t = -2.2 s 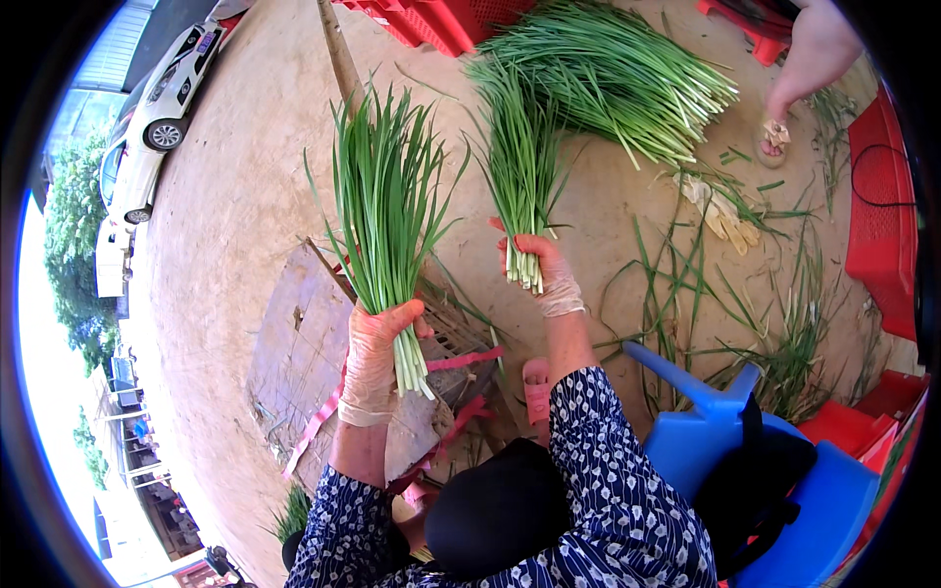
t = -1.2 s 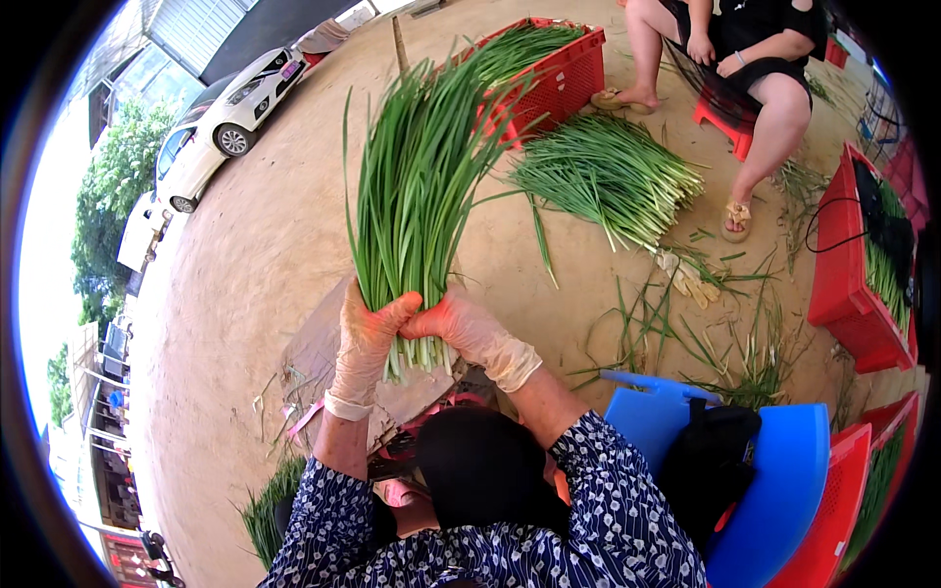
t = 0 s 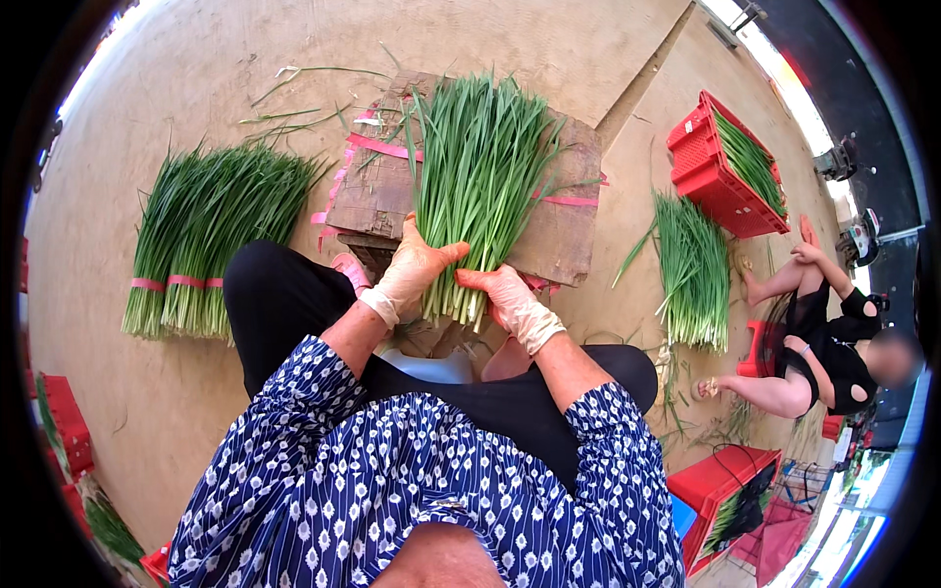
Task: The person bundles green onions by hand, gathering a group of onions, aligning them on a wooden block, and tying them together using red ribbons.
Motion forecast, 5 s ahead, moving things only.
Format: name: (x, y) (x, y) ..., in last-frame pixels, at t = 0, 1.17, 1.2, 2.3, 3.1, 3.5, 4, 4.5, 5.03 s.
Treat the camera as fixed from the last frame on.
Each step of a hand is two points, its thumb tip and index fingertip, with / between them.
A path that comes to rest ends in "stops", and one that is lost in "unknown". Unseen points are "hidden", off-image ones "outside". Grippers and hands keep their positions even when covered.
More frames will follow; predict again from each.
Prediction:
large bunch of green onions: (473, 191) (473, 181) (473, 179) (472, 180) (477, 182) (531, 69) (531, 82) (518, 84) (494, 153)
left hand: (464, 244)/(437, 218) (502, 204)/(496, 199) (505, 190)/(497, 186) (457, 220)/(404, 203) (461, 221)/(448, 197) (512, 199)/(467, 109) (495, 209)/(488, 148) (501, 203)/(495, 160) (492, 183)/(461, 166)
right hand: (463, 274)/(458, 261) (455, 279)/(453, 274) (455, 279)/(453, 273) (461, 245)/(443, 241) (432, 264)/(427, 249) (476, 211)/(477, 165) (478, 198)/(478, 170) (480, 187)/(479, 174) (476, 198)/(479, 190)

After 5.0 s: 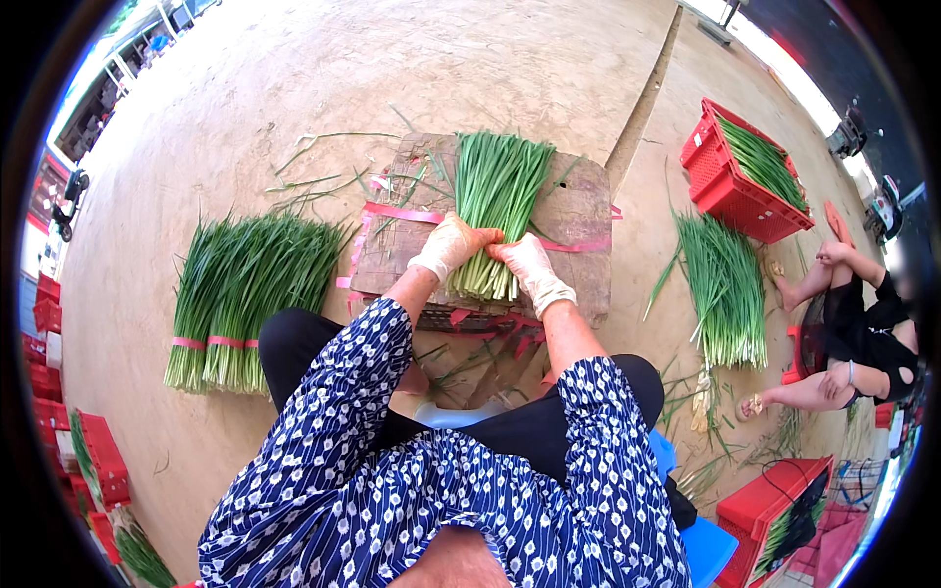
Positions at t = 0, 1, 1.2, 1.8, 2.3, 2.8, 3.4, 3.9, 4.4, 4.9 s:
left hand: (498, 235)/(468, 223) (474, 248)/(448, 228) (453, 261)/(438, 247) (234, 195)/(171, 185) (475, 256)/(465, 225) (509, 303)/(497, 294) (515, 327)/(509, 312) (396, 172)/(335, 104) (401, 150)/(382, 112) (498, 259)/(489, 247)
right hand: (486, 251)/(489, 243) (504, 251)/(545, 234) (502, 248)/(542, 220) (524, 250)/(536, 234) (556, 247)/(571, 226) (572, 257)/(583, 235) (568, 272)/(576, 240) (557, 276)/(564, 244) (540, 276)/(543, 246) (529, 278)/(529, 248)

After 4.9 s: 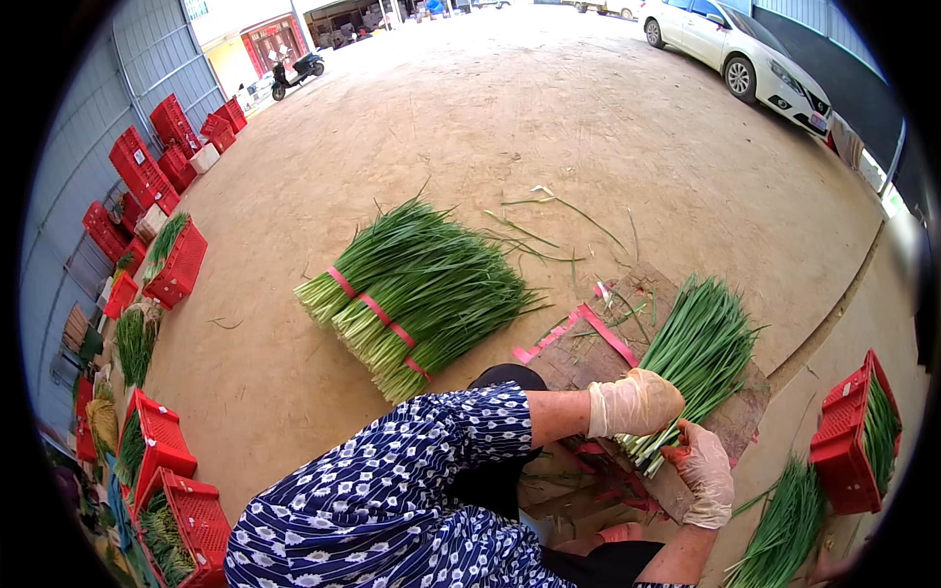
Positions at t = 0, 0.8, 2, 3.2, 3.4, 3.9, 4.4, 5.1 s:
left hand: (657, 426)/(657, 411) (637, 451)/(645, 432) (621, 453)/(625, 432) (628, 447)/(629, 434) (629, 453)/(633, 435) (630, 467)/(637, 451) (654, 365)/(662, 344) (704, 457)/(729, 444)
right hand: (667, 455)/(683, 429) (678, 451)/(690, 431) (677, 405)/(692, 383) (677, 422)/(694, 400) (687, 428)/(705, 404) (686, 452)/(704, 421) (689, 480)/(708, 448) (687, 490)/(708, 476)

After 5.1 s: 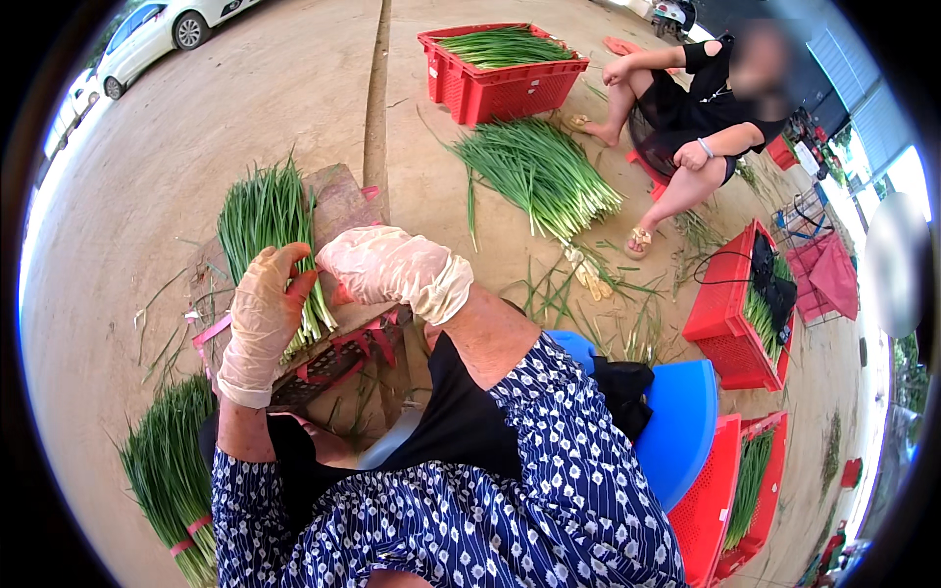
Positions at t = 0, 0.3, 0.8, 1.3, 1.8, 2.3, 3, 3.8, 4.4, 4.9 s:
handful of green onions: hidden hidden hidden hidden hidden (553, 180) (541, 184) (492, 186) (435, 224) (453, 231)
left hand: (307, 278)/(303, 249) (404, 269)/(394, 217) (401, 265)/(396, 223) (400, 266)/(399, 242) (397, 268)/(400, 253) (399, 265)/(401, 257) (401, 259)/(400, 258) (481, 240)/(468, 243) (410, 264)/(406, 261) (119, 253)/(114, 268)
right hand: (342, 299)/(342, 271) (491, 261)/(498, 240) (561, 234)/(598, 209) (579, 210)/(613, 177) (581, 210)/(592, 203) (565, 209)/(571, 207) (517, 203)/(513, 203) (466, 262)/(468, 257) (450, 297)/(452, 289) (480, 290)/(474, 291)

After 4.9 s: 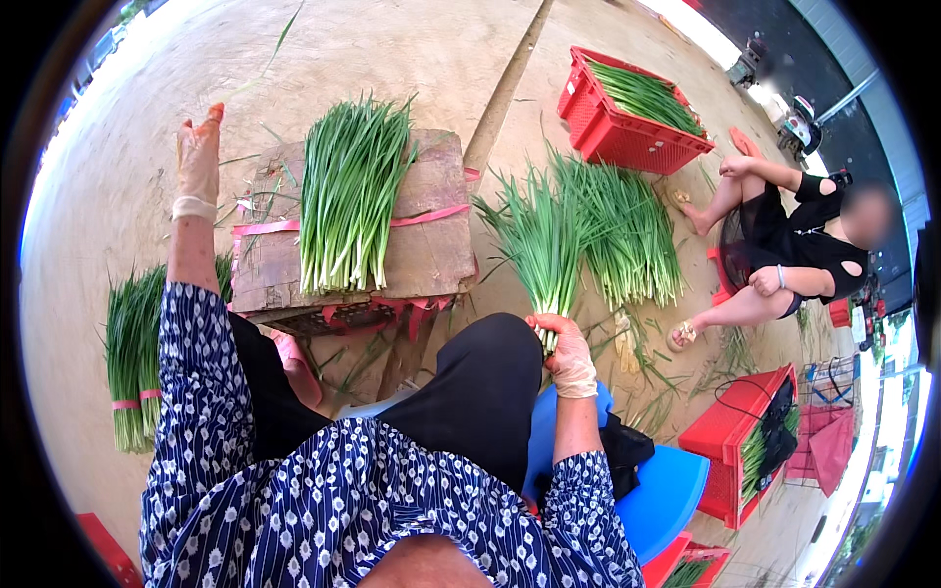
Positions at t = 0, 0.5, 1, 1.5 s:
handful of green onions: (544, 253) (553, 193) (519, 185) (516, 211)
left hand: (221, 105)/(207, 115) (486, 210)/(502, 177) (467, 241)/(460, 231) (423, 346)/(414, 339)
right hand: (541, 318)/(535, 315) (550, 281)/(548, 272) (504, 258)/(502, 256) (498, 261)/(497, 258)

